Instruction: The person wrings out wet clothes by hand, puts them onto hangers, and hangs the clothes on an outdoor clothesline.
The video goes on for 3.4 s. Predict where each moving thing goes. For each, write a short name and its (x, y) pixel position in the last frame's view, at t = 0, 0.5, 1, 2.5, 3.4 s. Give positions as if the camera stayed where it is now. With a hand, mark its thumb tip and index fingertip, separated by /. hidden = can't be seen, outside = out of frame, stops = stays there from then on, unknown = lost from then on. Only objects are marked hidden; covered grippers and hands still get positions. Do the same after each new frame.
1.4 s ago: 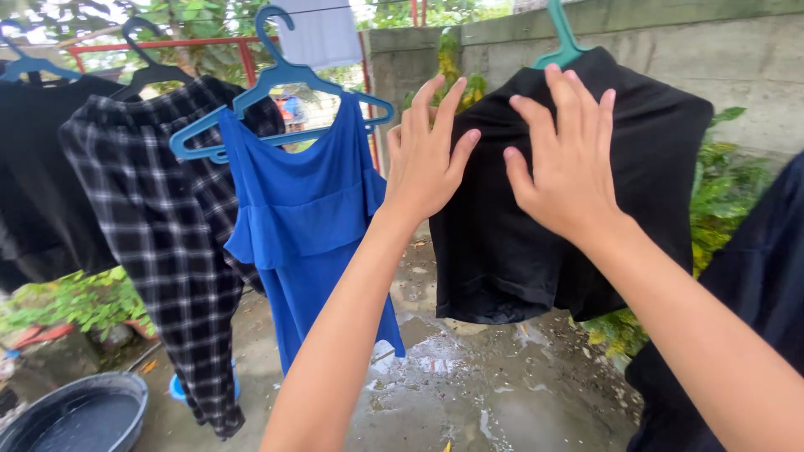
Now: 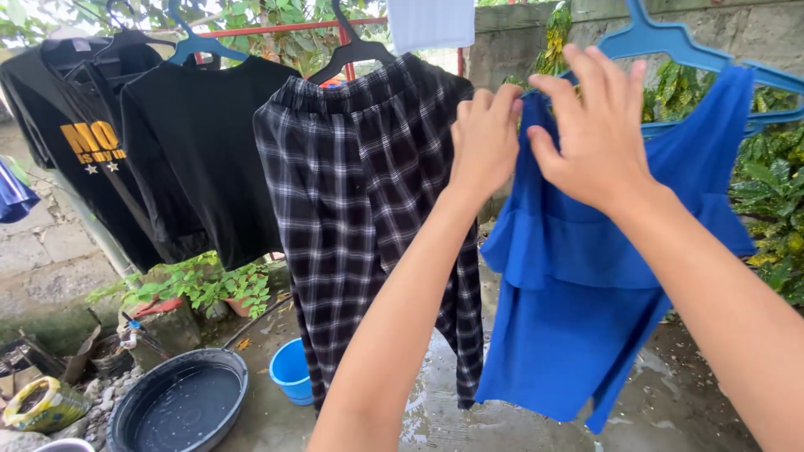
blue sleeveless top on blue hanger: (597, 257) (564, 263) (564, 263) hidden hidden
left hand: (516, 109)/(518, 95) (374, 130)/(348, 95) (275, 110)/(244, 84) (227, 63)/(215, 41) (78, 280)/(9, 245)
right hand: (532, 136)/(538, 84) (428, 146)/(417, 100) (306, 119)/(292, 84) (242, 107)/(234, 70) (113, 246)/(83, 213)

